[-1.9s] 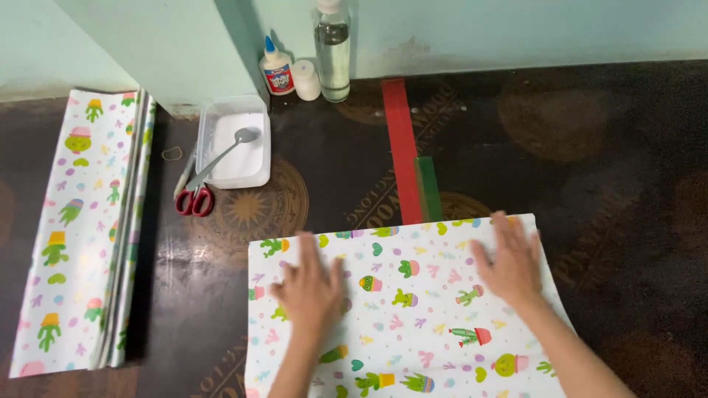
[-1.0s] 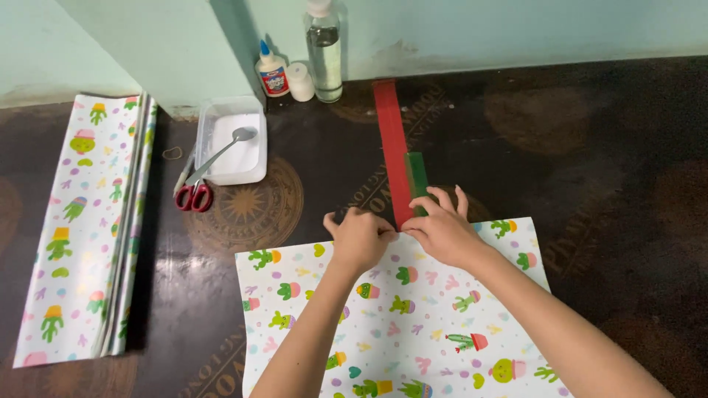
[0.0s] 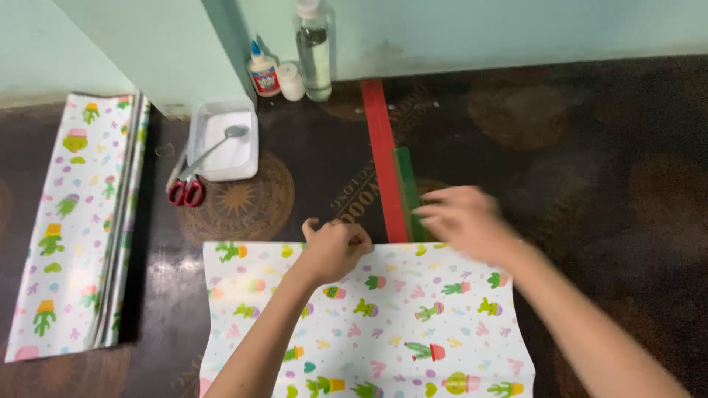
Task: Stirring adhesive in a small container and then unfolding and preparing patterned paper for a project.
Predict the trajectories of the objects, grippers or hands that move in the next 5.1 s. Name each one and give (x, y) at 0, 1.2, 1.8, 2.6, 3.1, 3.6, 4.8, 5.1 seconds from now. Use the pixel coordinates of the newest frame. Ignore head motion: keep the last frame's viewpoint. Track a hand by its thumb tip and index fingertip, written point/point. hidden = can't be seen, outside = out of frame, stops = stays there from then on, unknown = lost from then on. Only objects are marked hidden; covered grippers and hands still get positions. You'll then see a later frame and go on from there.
cactus-patterned wrapping paper sheet: (363, 332) (357, 352) (380, 348) (413, 345) (399, 341) (409, 335) (448, 302) (440, 298)
left hand: (366, 249)/(365, 251) (387, 259)/(390, 257) (366, 256)/(363, 256) (220, 236)/(223, 235) (394, 251)/(395, 246) (239, 240)/(238, 239) (340, 301)/(327, 295) (323, 300)/(328, 299)
right hand: (433, 221)/(425, 217) (403, 264)/(397, 260) (418, 257)/(405, 252) (438, 240)/(438, 250) (421, 244)/(412, 243) (445, 234)/(436, 236) (345, 354)/(370, 333) (339, 352)/(369, 332)

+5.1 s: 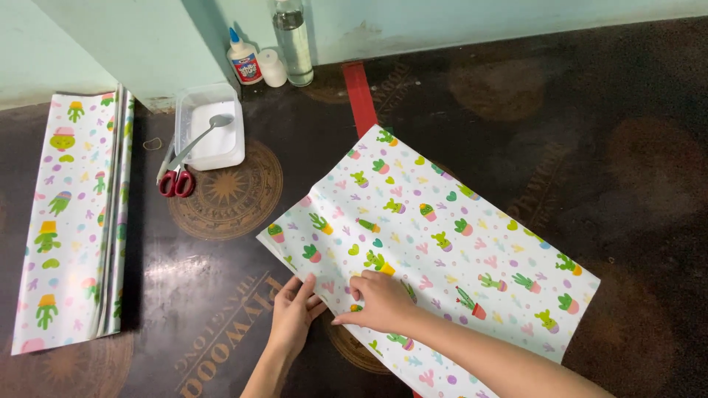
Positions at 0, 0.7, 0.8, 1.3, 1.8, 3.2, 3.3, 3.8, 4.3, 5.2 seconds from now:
cactus-patterned wrapping paper sheet: (426, 265) (382, 257) (363, 257) (350, 264) (355, 263) (374, 260) (373, 262) (378, 256) (390, 260) (348, 255)
left hand: (314, 274)/(319, 274) (272, 259)/(269, 266) (248, 251)/(234, 248) (386, 274)/(390, 246) (280, 258)/(243, 232) (263, 242)/(265, 219) (269, 237)/(259, 219) (318, 245)/(291, 219) (346, 247)/(303, 222) (156, 274)/(139, 304)
right hand: (332, 323)/(361, 303) (366, 288)/(362, 267) (375, 274)/(371, 244) (354, 332)/(353, 299) (352, 333)/(346, 288) (354, 302)/(353, 283) (347, 283)/(346, 269) (322, 241)/(318, 248) (317, 249)/(316, 255) (520, 157)/(524, 166)

